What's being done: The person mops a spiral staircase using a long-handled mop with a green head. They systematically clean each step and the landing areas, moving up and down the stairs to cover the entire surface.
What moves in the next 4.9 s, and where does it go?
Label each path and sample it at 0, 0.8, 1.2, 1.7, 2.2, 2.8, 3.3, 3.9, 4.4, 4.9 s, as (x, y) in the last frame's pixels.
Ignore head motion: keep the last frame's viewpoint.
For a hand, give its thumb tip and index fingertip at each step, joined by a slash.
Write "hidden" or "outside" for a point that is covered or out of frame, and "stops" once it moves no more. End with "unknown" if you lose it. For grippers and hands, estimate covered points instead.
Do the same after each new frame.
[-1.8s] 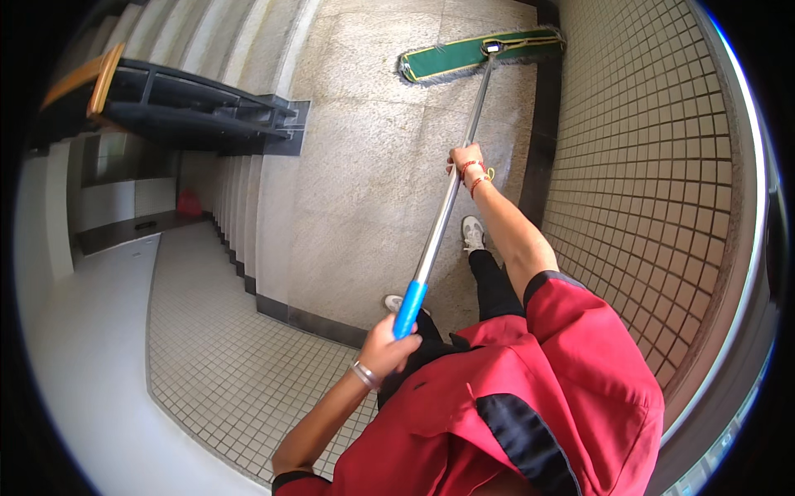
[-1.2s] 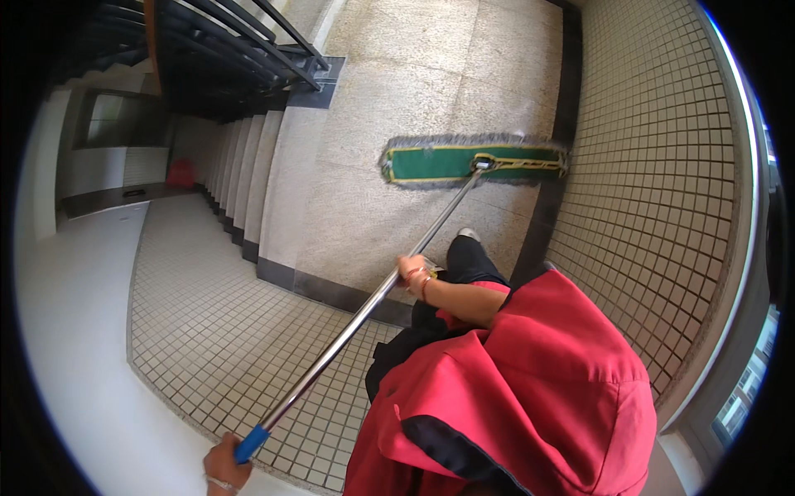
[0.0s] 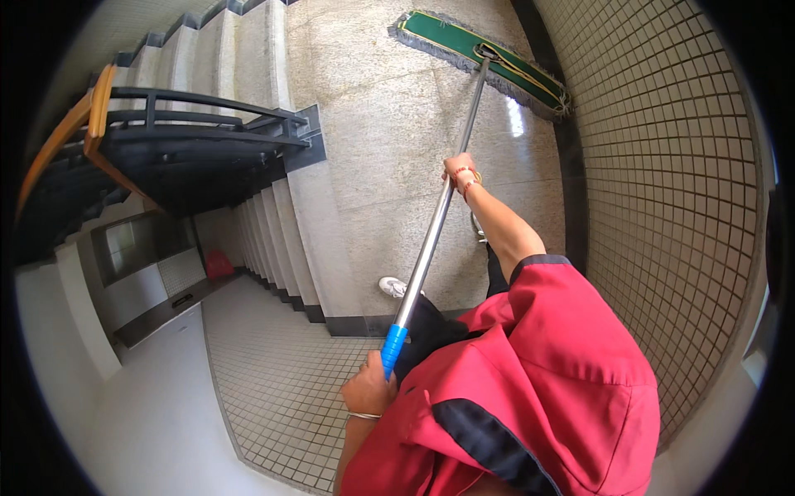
long-handled flat mop with green head: (486, 57) (348, 196) (384, 170) (497, 102) (597, 158) (571, 274) (540, 323) (504, 312) (510, 288) (502, 307)
left hand: (386, 373)/(376, 364) (258, 464)/(253, 455) (215, 435)/(212, 429) (197, 340)/(195, 324) (176, 133)/(203, 100) (262, 301)/(273, 295) (253, 365)/(263, 358) (146, 383)/(152, 370) (196, 391)/(197, 385) (257, 376)/(260, 377)
right hand: (451, 163)/(455, 163) (304, 333)/(303, 333) (286, 300)/(286, 301) (354, 170)/(354, 173) (467, 106)/(461, 110) (465, 237)/(459, 241) (443, 286)/(436, 290) (352, 290)/(345, 293) (386, 300)/(383, 302) (449, 294)/(445, 293)

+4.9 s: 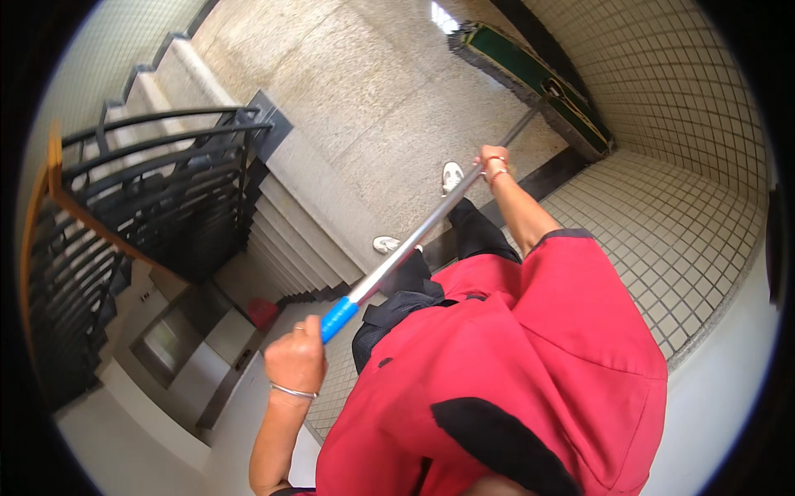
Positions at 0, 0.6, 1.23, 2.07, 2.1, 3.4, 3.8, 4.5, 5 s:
long-handled flat mop with green head: (548, 92) (347, 236) (249, 212) (165, 213) (166, 217) (167, 304) (160, 283) (186, 319) (238, 252)
left hand: (309, 338)/(311, 336) (224, 444)/(222, 443) (226, 458)/(221, 454) (217, 432)/(201, 415) (222, 434)/(204, 417) (184, 443)/(173, 432) (166, 429)/(156, 420) (189, 436)/(183, 432) (210, 488)/(216, 481)
right hand: (486, 150)/(481, 151) (353, 267)/(349, 273) (291, 287)/(288, 291) (241, 227)/(239, 233) (243, 229)/(241, 236) (241, 269)/(241, 269) (240, 261)/(240, 263) (235, 274)/(235, 275) (203, 236)/(207, 239)

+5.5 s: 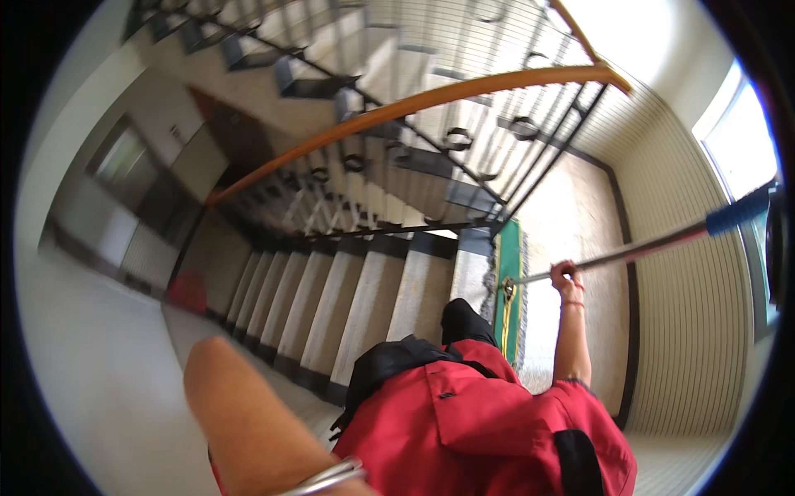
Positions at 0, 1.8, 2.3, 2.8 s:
long-handled flat mop with green head: (509, 285) (539, 331) (545, 343) (583, 342)
right hand: (573, 262)/(561, 260) (485, 314)/(485, 315) (449, 342)/(450, 344) (514, 359)/(512, 359)

